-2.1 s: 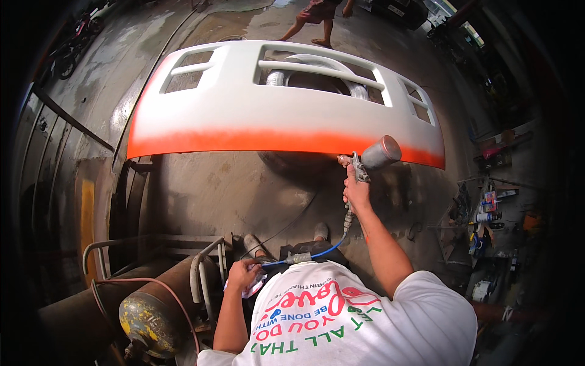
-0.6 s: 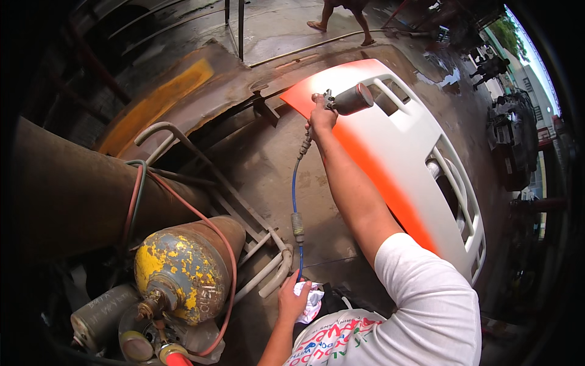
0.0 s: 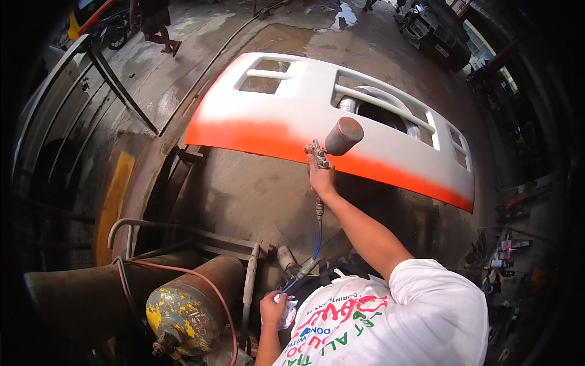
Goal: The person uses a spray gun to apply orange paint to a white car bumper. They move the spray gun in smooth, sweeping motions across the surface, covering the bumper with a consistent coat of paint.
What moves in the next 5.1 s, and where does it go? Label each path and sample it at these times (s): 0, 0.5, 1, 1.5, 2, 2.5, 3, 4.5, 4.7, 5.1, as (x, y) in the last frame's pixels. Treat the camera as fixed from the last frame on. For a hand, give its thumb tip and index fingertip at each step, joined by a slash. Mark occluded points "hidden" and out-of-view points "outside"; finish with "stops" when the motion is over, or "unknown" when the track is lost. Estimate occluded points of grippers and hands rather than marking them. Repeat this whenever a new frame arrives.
metal spray gun with paint cup: (327, 150) (412, 192) (459, 212) (484, 223) (492, 224) (493, 216) (475, 199) (227, 97) (240, 100) (343, 120)
crumpled white patterned rag: (287, 312) (298, 292) (367, 269) (418, 238) (449, 231) (426, 243) (361, 258) (291, 305) (291, 305) (297, 315)
blue air hose with inline filter: (309, 265) (343, 272) (401, 266) (443, 258) (471, 247) (458, 265) (427, 276) (274, 232) (286, 233) (344, 263)
left hand: (285, 294)/(280, 292) (306, 277)/(301, 272) (380, 259)/(376, 255) (431, 257)/(427, 252) (458, 251)/(456, 246) (441, 266)/(439, 261) (396, 275)/(393, 270) (288, 287)/(286, 282) (290, 288)/(287, 283) (308, 302)/(304, 295)
right hand: (308, 154)/(310, 150) (400, 188)/(398, 185) (452, 210)/(451, 207) (480, 219)/(479, 217) (490, 217)/(487, 220) (490, 214)/(484, 216) (468, 198)/(462, 203) (210, 103)/(217, 112) (225, 103)/(228, 113) (327, 121)/(324, 131)

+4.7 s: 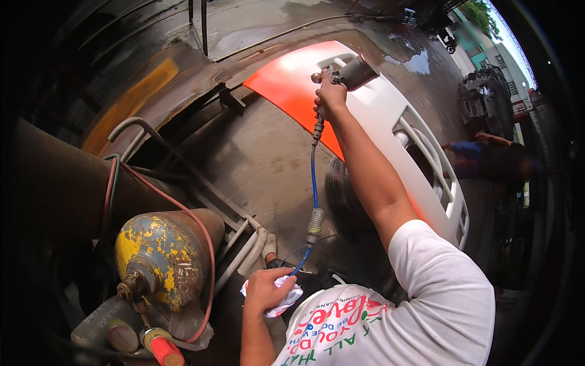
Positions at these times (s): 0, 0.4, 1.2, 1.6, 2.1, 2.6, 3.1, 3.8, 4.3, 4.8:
metal spray gun with paint cup: (339, 78) (413, 152) (462, 264) (468, 287) (466, 302) (467, 302) (466, 291) (452, 242) (425, 169) (358, 80)
crumpled white patterned rag: (285, 296) (284, 308) (359, 303) (406, 310) (437, 298) (437, 301) (420, 301) (331, 328) (305, 327) (304, 295)
blue air hose with inline filter: (315, 223) (350, 276) (401, 313) (423, 321) (441, 324) (448, 319) (432, 329) (388, 316) (363, 290) (338, 221)
left hand: (294, 279)/(290, 272) (302, 300)/(298, 291) (377, 306)/(376, 299) (413, 314)/(411, 309) (433, 319)/(433, 316) (436, 321)/(438, 316) (422, 323)/(420, 319) (351, 321)/(349, 312) (317, 317)/(313, 307) (314, 278)/(308, 270)
right hand: (324, 71)/(319, 82) (402, 145)/(393, 152) (458, 259)/(452, 260) (465, 283)/(460, 282) (465, 296)/(461, 296) (466, 296)/(461, 297) (465, 287)/(459, 287) (449, 236)/(439, 241) (416, 162)/(407, 168) (344, 74)/(339, 83)

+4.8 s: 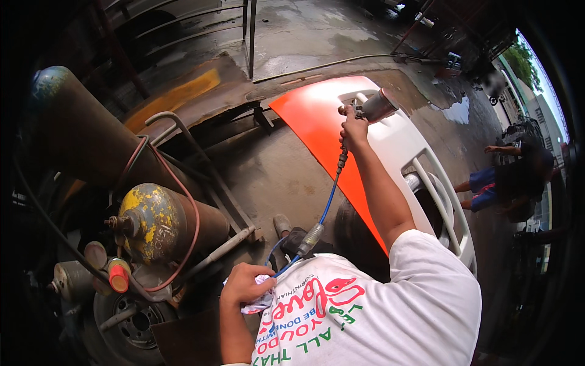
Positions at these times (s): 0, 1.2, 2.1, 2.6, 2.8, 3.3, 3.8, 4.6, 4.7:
metal spray gun with paint cup: (362, 113) (441, 260) (455, 348) (454, 357) (454, 359) (461, 340) (457, 303) (416, 182) (399, 156)
crumpled white patterned rag: (260, 296) (275, 333) outside (417, 358) (419, 357) (396, 360) (336, 357) (284, 328) (281, 317)
blue air hose with inline filter: (312, 238) (344, 332) outside outside outside outside (386, 358) (346, 296) (342, 276)
left hand: (273, 283)/(272, 275) (295, 331)/(296, 321) outside/(397, 365) outside outside outside/(405, 361) (356, 356)/(357, 348) (297, 318)/(296, 309) (295, 304)/(292, 297)
right hand: (349, 106)/(344, 114) (432, 250)/(424, 255) (454, 344)/(451, 341) (455, 351)/(451, 351) (457, 352)/(452, 352) (462, 336)/(456, 335) (455, 297)/(447, 299) (404, 174)/(398, 181) (388, 149)/(382, 156)

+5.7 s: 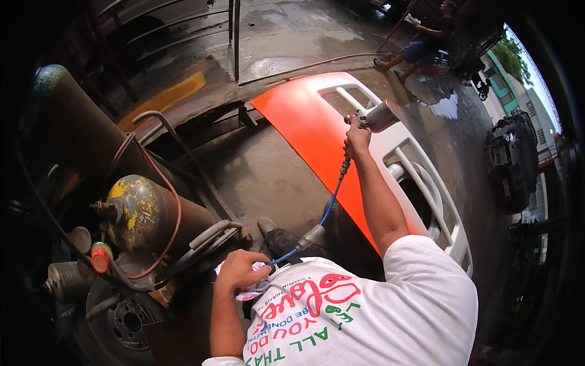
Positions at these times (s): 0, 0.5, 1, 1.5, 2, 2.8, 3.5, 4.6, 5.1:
metal spray gun with paint cup: (366, 122) (434, 238) (454, 307) (461, 336) (460, 346) (463, 311) (434, 218) (333, 79) (404, 155)
crumpled white patterned rag: (253, 287) (278, 343) (333, 354) outside outside (366, 363) (296, 345) (254, 231) (275, 302)
blue air hose with inline filter: (311, 237) (348, 324) (380, 354) outside outside (410, 357) (361, 316) (294, 161) (341, 258)
left hand: (268, 270)/(268, 262) (298, 335)/(297, 327) (348, 353)/(349, 345) (398, 365)/(398, 360) outside/(418, 365) (384, 360)/(386, 354) (315, 336)/(315, 327) (270, 208)/(267, 203) (295, 289)/(294, 278)
right hand: (353, 114)/(350, 122) (427, 229)/(419, 234) (452, 300)/(445, 301) (460, 331)/(456, 330) (462, 339)/(456, 340) (463, 305)/(456, 307) (427, 210)/(418, 215) (324, 74)/(321, 82) (394, 149)/(387, 156)

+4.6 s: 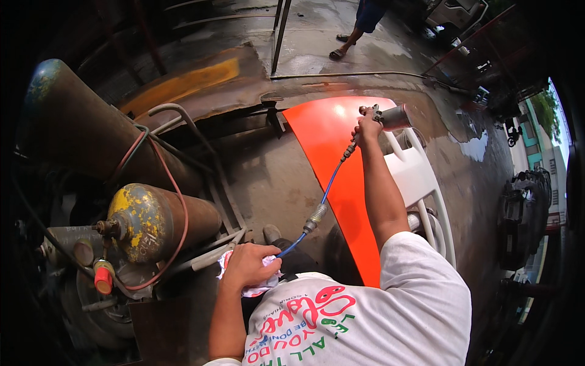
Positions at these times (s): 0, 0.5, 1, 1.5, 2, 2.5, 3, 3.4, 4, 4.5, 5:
metal spray gun with paint cup: (379, 116) (426, 224) (435, 329) outside outside outside (442, 352) (444, 317) (429, 202) (393, 109) (398, 162)
crumpled white patterned rag: (259, 282) (264, 338) outside outside outside outside outside outside (285, 338) (284, 279) (257, 296)
blue air hose with inline filter: (315, 217) (334, 315) outside outside outside outside outside outside (351, 306) (339, 212) (318, 273)
left hand: (279, 264)/(277, 254) (285, 332)/(287, 322) outside outside outside outside outside outside (304, 331)/(304, 322) (303, 262)/(301, 250) (270, 283)/(269, 273)
right hand: (370, 108)/(364, 116) (419, 215)/(410, 219) (433, 322)/(425, 323) (429, 361)/(424, 361) outside outside (440, 348)/(433, 350) (441, 310)/(432, 313) (419, 195)/(412, 201) (382, 100)/(377, 107) (389, 161)/(378, 159)

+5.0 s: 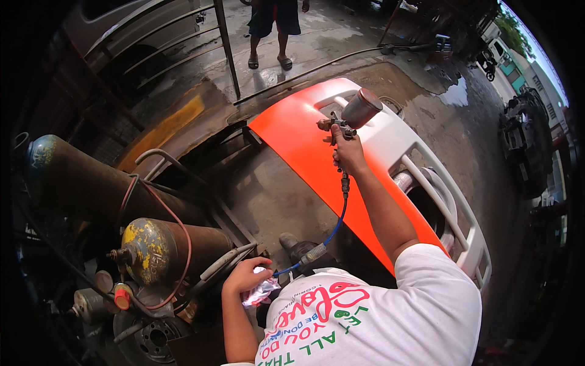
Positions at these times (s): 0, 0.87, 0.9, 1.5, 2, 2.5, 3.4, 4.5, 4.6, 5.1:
metal spray gun with paint cup: (346, 123) outside outside outside outside outside (505, 334) (530, 258) (529, 252) (533, 210)
crumpled white patterned rag: (261, 289) outside outside outside outside outside (497, 336) (525, 269) (525, 263) (526, 220)
blue air hose with inline filter: (314, 253) hidden hidden hidden hidden hidden hidden hidden hidden (536, 216)
left hand: (269, 273)/(268, 265) (370, 356)/(362, 353) (374, 360)/(366, 356) outside outside outside (499, 336)/(498, 333) (527, 265)/(525, 264) (527, 259)/(525, 258) (527, 217)/(526, 215)
right hand: (334, 125)/(328, 129) outside outside outside outside outside (502, 340)/(502, 334) (530, 263)/(528, 260) (530, 257)/(528, 255) (534, 217)/(532, 213)

